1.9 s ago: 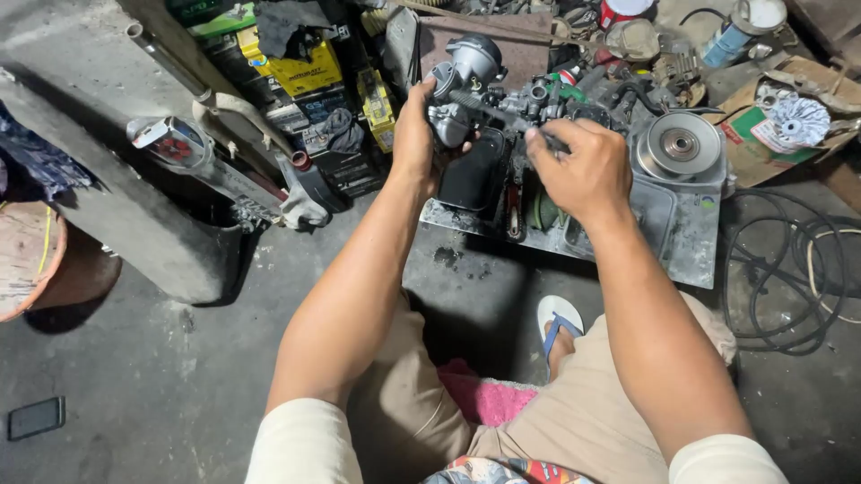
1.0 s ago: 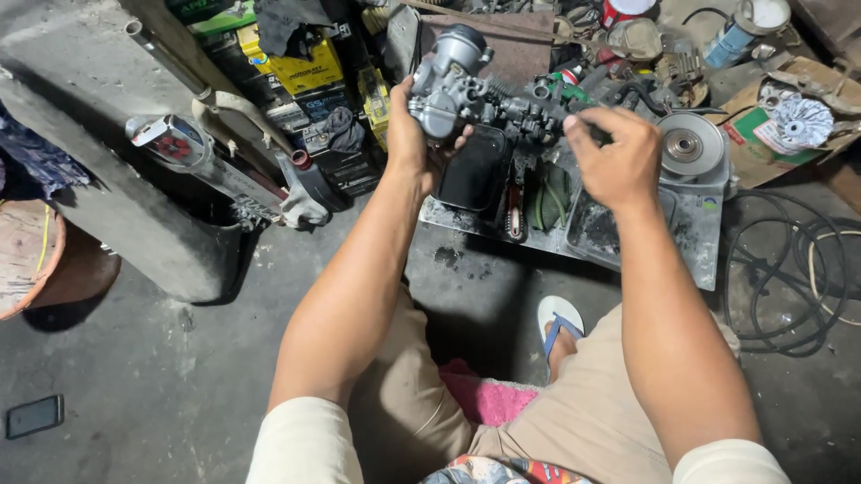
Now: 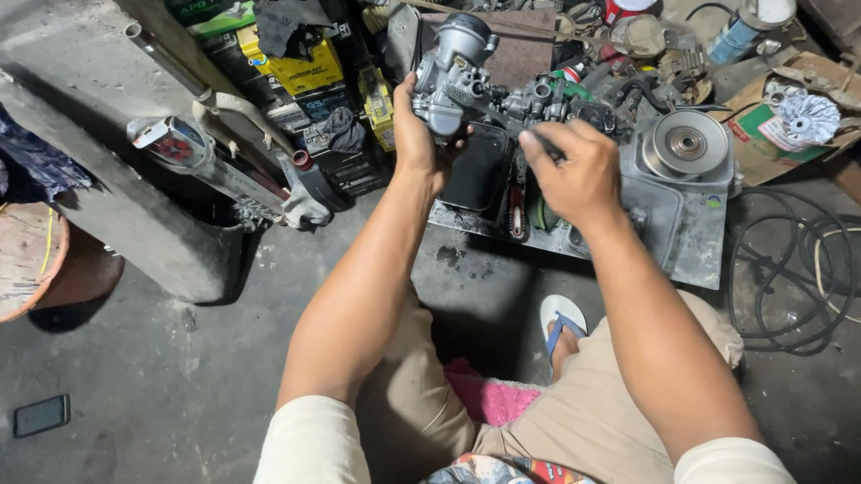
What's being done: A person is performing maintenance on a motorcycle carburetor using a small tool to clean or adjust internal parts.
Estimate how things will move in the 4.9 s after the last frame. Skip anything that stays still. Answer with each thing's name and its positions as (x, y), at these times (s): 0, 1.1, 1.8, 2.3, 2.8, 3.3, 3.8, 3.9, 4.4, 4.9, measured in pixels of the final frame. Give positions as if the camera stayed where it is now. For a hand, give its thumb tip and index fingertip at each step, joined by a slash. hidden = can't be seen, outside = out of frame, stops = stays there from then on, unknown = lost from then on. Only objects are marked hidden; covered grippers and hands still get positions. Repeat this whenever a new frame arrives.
silver motorcycle carburetor: (451, 78) (430, 76) (465, 91) (467, 92) (455, 88) (445, 85) (466, 98) (470, 101) (466, 97) (434, 81)
small wire brush with green handle: (513, 126) (519, 195) (531, 105) (531, 107) (531, 107) (556, 92) (549, 99) (550, 98) (547, 99) (544, 126)
left hand: (410, 75)/(451, 88) (388, 75)/(441, 88) (429, 86)/(461, 93) (438, 87)/(445, 95) (414, 84)/(457, 100) (408, 81)/(451, 96) (430, 86)/(455, 100) (436, 89)/(456, 99) (442, 95)/(445, 91) (418, 81)/(397, 87)
right hand: (524, 137)/(532, 126) (530, 204)/(529, 181) (540, 115)/(553, 121) (537, 118)/(549, 119) (537, 120)/(546, 126) (563, 109)/(562, 122) (557, 110)/(561, 125) (557, 110)/(559, 125) (553, 112)/(558, 123) (548, 132)/(562, 133)

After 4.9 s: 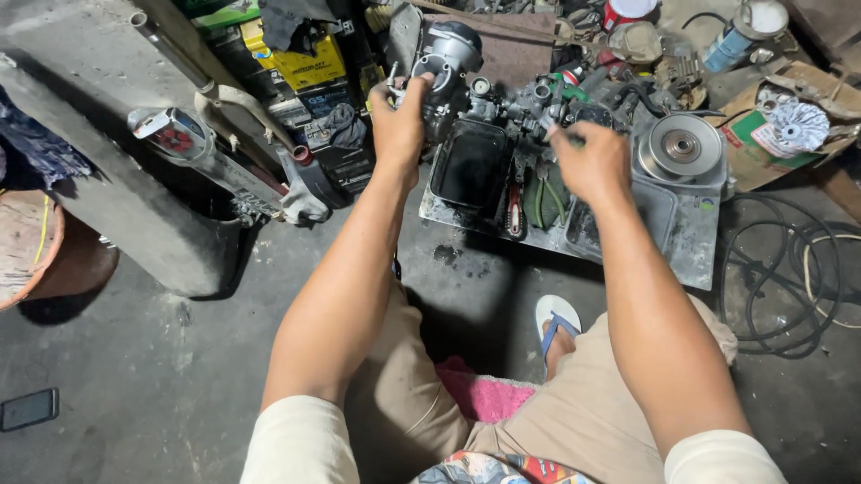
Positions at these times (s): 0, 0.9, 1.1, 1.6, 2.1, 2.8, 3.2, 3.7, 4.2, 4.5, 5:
silver motorcycle carburetor: (440, 75) (447, 67) (450, 69) (456, 77) (454, 77) (458, 71) (463, 69) (473, 70) (477, 70) (485, 78) (484, 82)
small wire brush with green handle: (546, 124) (534, 129) (552, 102) (541, 109) (543, 108) (547, 106) (540, 109) (553, 102) (562, 94) (550, 98) (553, 103)
left hand: (425, 74)/(403, 82) (449, 73)/(452, 83) (440, 76)/(445, 83) (443, 78)/(450, 89) (426, 67)/(443, 83) (428, 66)/(450, 84) (432, 66)/(442, 77) (442, 68)/(446, 84) (445, 67)/(448, 91) (464, 73)/(458, 84) (465, 74)/(460, 87)
right hand: (550, 129)/(563, 131) (538, 132)/(550, 150) (561, 109)/(568, 140) (552, 115)/(558, 137) (553, 115)/(559, 135) (556, 111)/(571, 131) (550, 115)/(559, 129) (558, 109)/(574, 128) (566, 106)/(578, 127) (556, 106)/(586, 147) (561, 110)/(576, 144)

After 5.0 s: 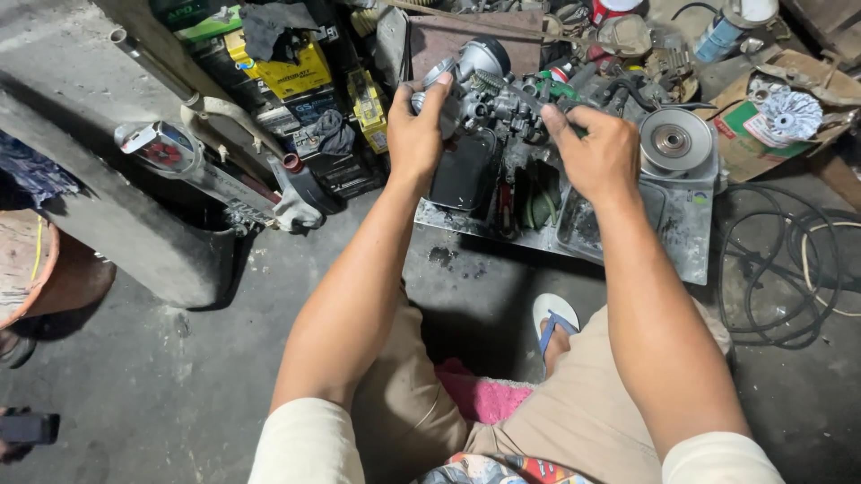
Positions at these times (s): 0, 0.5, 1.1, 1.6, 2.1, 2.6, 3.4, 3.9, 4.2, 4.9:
silver motorcycle carburetor: (463, 86) (465, 87) (454, 81) (465, 91) (467, 98) (464, 104) (465, 98) (417, 87) (443, 91) (453, 95)
small wire brush with green handle: (535, 104) (528, 107) (551, 96) (525, 117) (523, 134) (518, 120) (524, 118) (513, 116) (508, 113) (529, 110)
left hand: (443, 79)/(439, 92) (452, 82)/(441, 92) (462, 88)/(435, 79) (464, 122)/(450, 81) (471, 136)/(453, 86) (470, 134)/(453, 86) (462, 127)/(456, 80) (406, 86)/(392, 95) (420, 86)/(425, 102) (420, 98)/(433, 94)
right hand: (543, 111)/(561, 144) (535, 116)/(560, 123) (557, 107)/(566, 128) (536, 123)/(563, 119) (532, 132)/(549, 179) (526, 127)/(538, 130) (533, 128)/(547, 133) (522, 126)/(533, 135) (519, 125)/(528, 133) (538, 123)/(542, 125)

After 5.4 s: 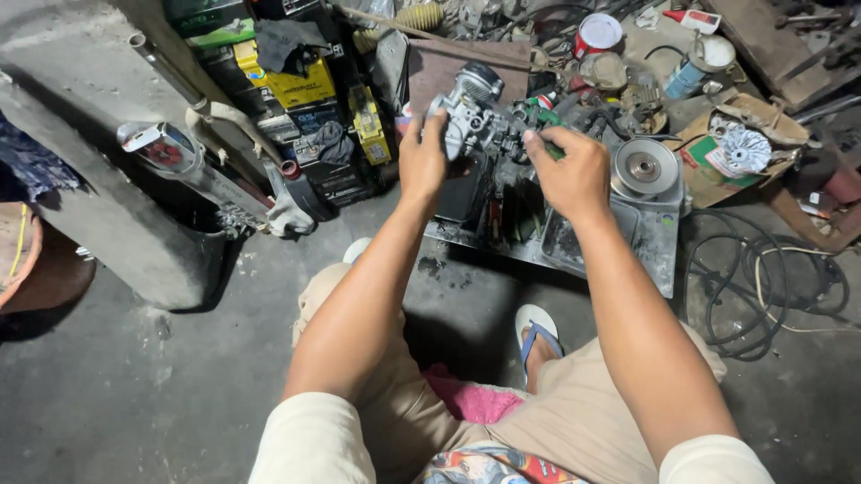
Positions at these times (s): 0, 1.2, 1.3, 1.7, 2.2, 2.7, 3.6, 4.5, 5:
silver motorcycle carburetor: (465, 110) (433, 108) (435, 107) (444, 108) (442, 109) (445, 109) (448, 105) (455, 106) (466, 117)
small wire brush with green handle: (519, 128) (489, 131) (495, 130) (493, 130) (486, 122) (530, 122) (526, 126) (552, 124) (522, 129)
left hand: (447, 106)/(429, 105) (417, 108)/(406, 96) (419, 108)/(408, 95) (431, 110)/(415, 90) (445, 125)/(417, 92) (428, 110)/(421, 104) (436, 109)/(433, 114) (423, 104)/(454, 116) (430, 103)/(464, 115)
right hand: (530, 137)/(536, 143) (500, 142)/(507, 145) (505, 140)/(513, 144) (501, 138)/(510, 144) (495, 131)/(507, 134) (533, 145)/(524, 152) (532, 144)/(527, 151) (561, 147)/(537, 165) (526, 138)/(531, 151)

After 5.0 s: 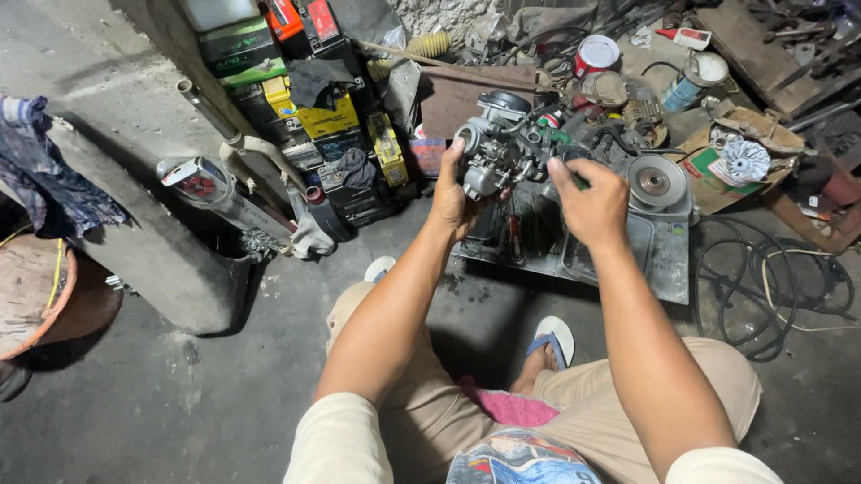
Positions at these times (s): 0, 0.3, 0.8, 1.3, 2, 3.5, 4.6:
silver motorcycle carburetor: (492, 145) (490, 142) (477, 138) (479, 138) (466, 138) (474, 137) (482, 143)
small wire brush with green handle: (545, 155) (543, 148) (531, 153) (558, 157) (519, 215) (548, 154) (551, 129)
left hand: (461, 135)/(489, 143) (449, 134)/(488, 142) (433, 128)/(484, 144) (438, 134)/(491, 150) (431, 137)/(477, 148) (434, 136)/(479, 150) (448, 137)/(487, 154)
right hand: (549, 163)/(554, 174) (552, 156)/(561, 166) (539, 160)/(552, 170) (568, 163)/(574, 177) (529, 227)/(533, 220) (561, 161)/(563, 159) (561, 135)/(568, 134)

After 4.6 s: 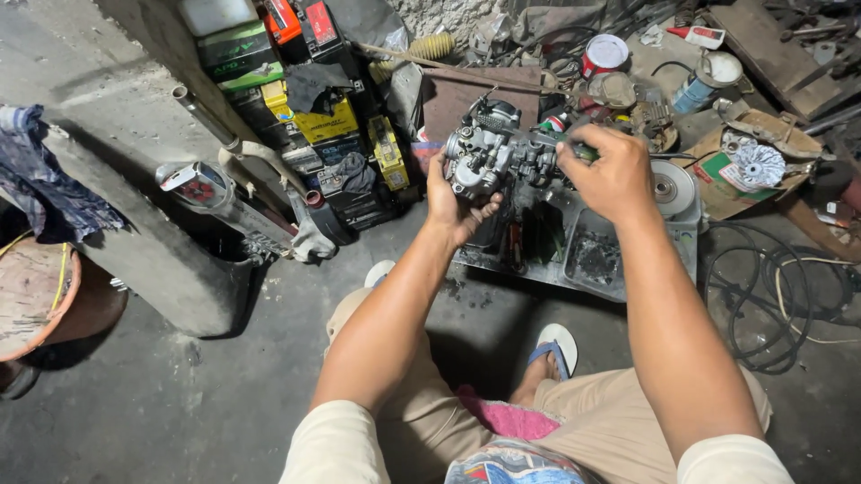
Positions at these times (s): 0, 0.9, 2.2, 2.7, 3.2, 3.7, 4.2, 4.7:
small wire brush with green handle: (550, 138) (568, 148) (548, 156) (559, 167) (554, 166) (544, 170) (515, 195) (526, 185)
left hand: (445, 145)/(485, 163) (447, 141)/(492, 160) (440, 143)/(485, 162) (443, 141)/(491, 158) (449, 136)/(494, 156) (439, 134)/(483, 142) stops
right hand: (561, 145)/(568, 144) (582, 156)/(589, 155) (557, 168)/(558, 164) (574, 177)/(572, 176) (578, 185)/(574, 191) (564, 188)/(558, 191) (526, 220)/(531, 214) (539, 204)/(539, 202)

